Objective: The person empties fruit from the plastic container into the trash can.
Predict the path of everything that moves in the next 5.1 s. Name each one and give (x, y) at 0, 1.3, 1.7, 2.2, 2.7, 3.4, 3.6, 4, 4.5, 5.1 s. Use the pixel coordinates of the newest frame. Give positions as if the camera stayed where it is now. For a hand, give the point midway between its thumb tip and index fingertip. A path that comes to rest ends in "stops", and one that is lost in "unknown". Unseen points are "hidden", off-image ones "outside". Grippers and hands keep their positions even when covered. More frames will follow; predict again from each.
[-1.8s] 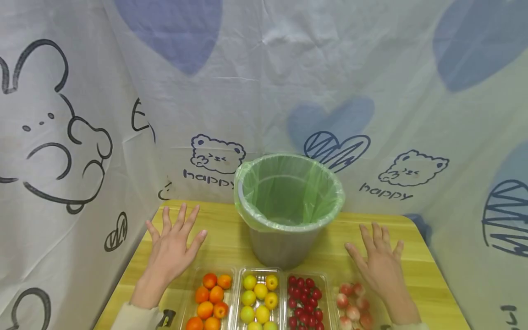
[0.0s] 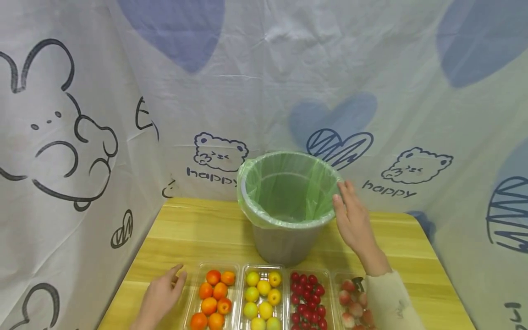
clear plastic tray for orange fruit: (212, 299) (212, 298) (211, 293) (209, 272) (200, 223) (207, 181) (214, 167) (235, 155) (256, 149) (270, 150)
left hand: (188, 262) (201, 278) (199, 276) (194, 259) (182, 214) (186, 175) (195, 163) (215, 151) (234, 145) (248, 145)

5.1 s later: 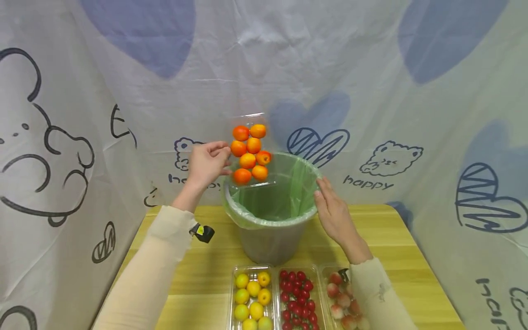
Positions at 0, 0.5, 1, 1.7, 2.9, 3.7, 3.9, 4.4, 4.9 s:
clear plastic tray for orange fruit: (250, 151) (258, 156) (262, 156) (263, 158) (263, 156) (256, 150) (249, 148) (229, 145) (208, 170)
left hand: (230, 147) (237, 149) (241, 150) (241, 150) (242, 148) (233, 143) (229, 144) (210, 148) (189, 166)

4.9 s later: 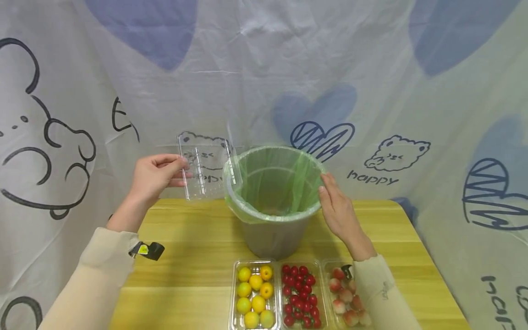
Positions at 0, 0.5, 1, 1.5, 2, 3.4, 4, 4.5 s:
clear plastic tray for orange fruit: (210, 165) (199, 181) (196, 213) (198, 243) (196, 263) (201, 278) stops
left hand: (191, 160) (181, 178) (179, 203) (185, 231) (185, 249) (187, 265) (184, 264) (183, 241)

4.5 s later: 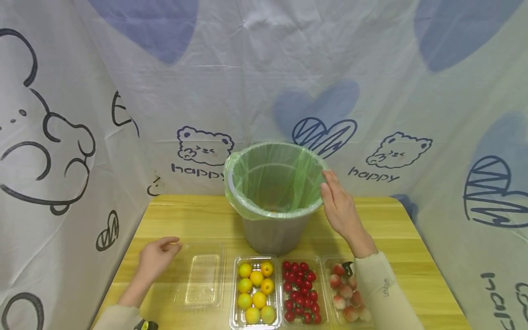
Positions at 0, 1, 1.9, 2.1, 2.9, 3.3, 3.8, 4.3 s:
clear plastic tray for yellow fruit: (256, 291) (256, 291) (256, 291) (257, 291) (252, 287) (240, 280) (224, 265) (201, 229)
left hand: (184, 238) (229, 257) (235, 270) (236, 271) (233, 272) (220, 264) (204, 250) (180, 220)

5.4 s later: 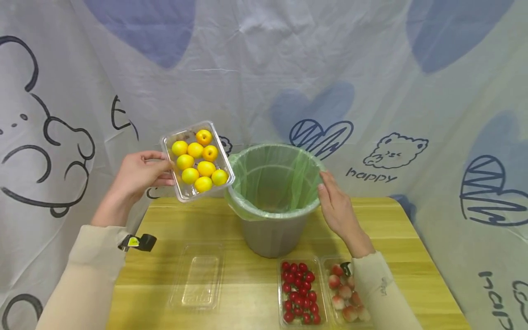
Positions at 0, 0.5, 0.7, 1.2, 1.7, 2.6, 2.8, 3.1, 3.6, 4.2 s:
clear plastic tray for yellow fruit: (198, 161) (215, 149) (225, 146) (246, 145) (263, 151) (267, 158) (268, 159) (267, 159) (267, 160) (229, 134)
left hand: (176, 161) (194, 151) (204, 148) (224, 145) (240, 147) (242, 157) (243, 157) (242, 158) (241, 158) (208, 147)

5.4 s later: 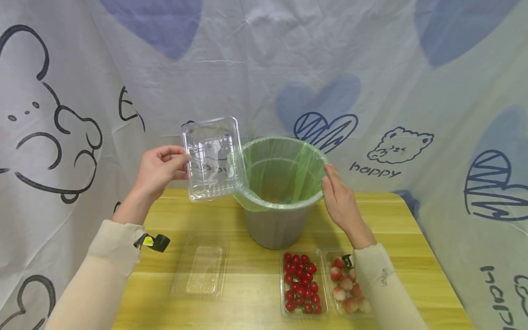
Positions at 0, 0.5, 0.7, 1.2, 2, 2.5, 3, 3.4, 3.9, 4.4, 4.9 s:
clear plastic tray for yellow fruit: (214, 159) (209, 174) (208, 183) (208, 201) (209, 223) (218, 238) (222, 248) (231, 260) (235, 267) (241, 271) (243, 274)
left hand: (193, 157) (189, 171) (188, 177) (188, 194) (190, 216) (200, 228) (204, 237) (213, 248) (216, 254) (223, 258) (226, 261)

